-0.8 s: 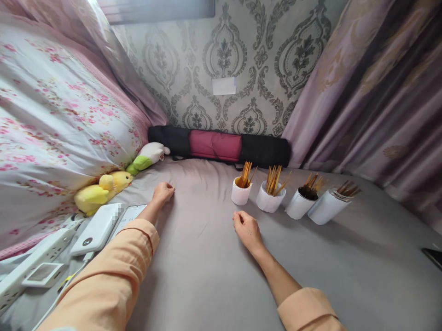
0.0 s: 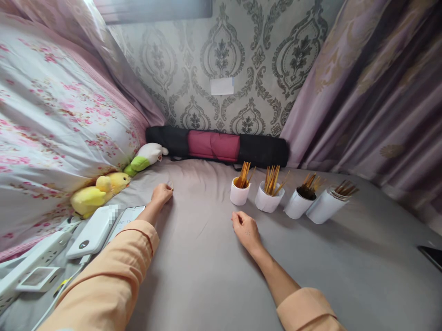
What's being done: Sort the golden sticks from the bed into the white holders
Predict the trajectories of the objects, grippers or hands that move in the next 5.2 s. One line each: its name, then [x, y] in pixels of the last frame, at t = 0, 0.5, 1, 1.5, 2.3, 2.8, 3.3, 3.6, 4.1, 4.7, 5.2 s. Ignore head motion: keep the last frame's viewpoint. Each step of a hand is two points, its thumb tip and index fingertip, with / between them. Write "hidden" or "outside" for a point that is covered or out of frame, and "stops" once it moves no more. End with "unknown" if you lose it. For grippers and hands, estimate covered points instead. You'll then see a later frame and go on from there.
golden stick: [168, 184] [169, 184] [170, 181] [170, 180] [174, 182] [185, 188] [201, 203] [209, 210] [221, 216] [232, 220] [232, 221]
left hand: [170, 193]/[172, 191] [170, 193]/[172, 191] [171, 192]/[171, 190] [172, 189]/[170, 187] [180, 192]/[180, 188] [190, 199]/[191, 196] [209, 219]/[210, 212] [216, 229]/[218, 221] [227, 240]/[230, 230] [234, 246]/[238, 236] [237, 250]/[242, 241]

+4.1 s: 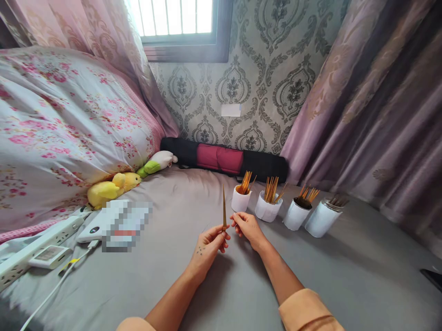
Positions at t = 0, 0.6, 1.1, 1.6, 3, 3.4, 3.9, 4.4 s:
golden stick: [224, 211] [233, 216] [234, 218] [234, 221] [237, 213] [239, 216] stops
left hand: [228, 233]/[231, 226] [234, 240]/[238, 234] [236, 245]/[241, 240] [236, 244]/[238, 242] [224, 237]/[227, 232] [226, 238]/[229, 234] stops
right hand: [233, 213]/[231, 219] [237, 207]/[232, 215] [232, 213]/[235, 222] [231, 214]/[232, 222] [234, 213]/[233, 217] [243, 200]/[243, 205] [253, 191]/[253, 195] [253, 188]/[253, 195]

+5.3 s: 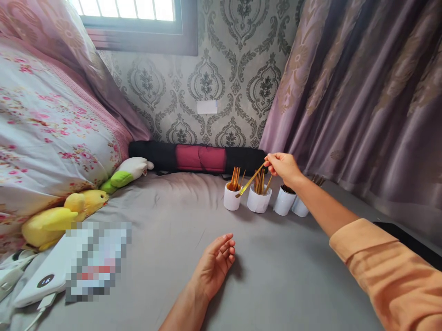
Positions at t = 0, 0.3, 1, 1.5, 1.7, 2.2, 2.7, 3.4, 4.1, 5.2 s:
golden stick: [251, 179] [249, 170] [237, 177] [237, 179] hidden hidden hidden hidden hidden hidden
tall white holder with sticks: [302, 206] [302, 206] [302, 206] [302, 206] [302, 206] [302, 206] [302, 206] [302, 206] [335, 183] [326, 185]
left hand: [227, 238]/[231, 236] [226, 237]/[230, 235] [226, 237]/[229, 235] [226, 238]/[229, 236] [226, 238]/[230, 236] [223, 228]/[224, 228] [275, 242]/[276, 243] [296, 246]/[299, 246] [277, 237]/[285, 235] [275, 234]/[280, 233]
right hand: [266, 154]/[265, 160] [261, 147]/[260, 152] [241, 158]/[238, 162] [239, 166]/[238, 166] [244, 169]/[240, 171] [246, 232]/[240, 230] [292, 244]/[290, 248] [336, 193]/[328, 189] [319, 187]/[315, 190] [318, 185]/[319, 189]

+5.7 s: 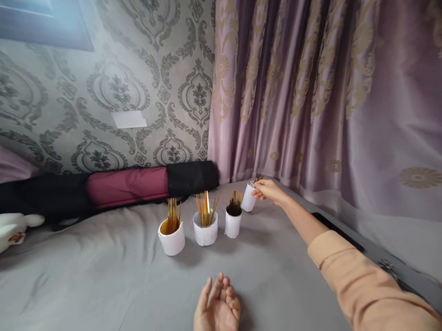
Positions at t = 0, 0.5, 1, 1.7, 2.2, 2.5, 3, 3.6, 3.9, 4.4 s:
tall white holder with sticks: [249, 197] [246, 188] [239, 183] stops
right hand: [252, 184]/[253, 187] [246, 175]/[247, 179] [238, 172]/[239, 175] [236, 173]/[236, 175] [242, 174]/[239, 173] [247, 189]/[244, 187] [250, 206]/[248, 205] [243, 208]/[237, 208] [243, 208]/[239, 213] [240, 213]/[236, 214]

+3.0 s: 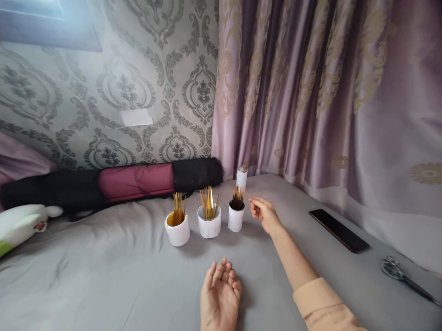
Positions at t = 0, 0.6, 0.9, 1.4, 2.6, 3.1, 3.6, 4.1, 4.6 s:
black-lined white holder with sticks: [236, 216] [236, 216] [236, 216] [236, 216] [246, 200] [250, 191] [248, 186] stops
right hand: [253, 200]/[251, 200] [246, 202]/[241, 202] [246, 202]/[242, 206] [243, 206]/[239, 208] [250, 191]/[250, 196] [251, 182]/[251, 186] [250, 178]/[250, 183] stops

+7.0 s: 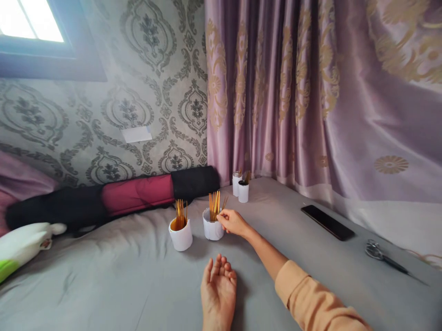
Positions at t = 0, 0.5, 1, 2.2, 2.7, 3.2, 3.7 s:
wide white holder with sticks: [213, 224] [225, 219] [238, 214] [253, 202] stops
right hand: [218, 216]/[219, 222] [229, 211]/[228, 216] [242, 208]/[242, 212] [255, 196]/[255, 200] stops

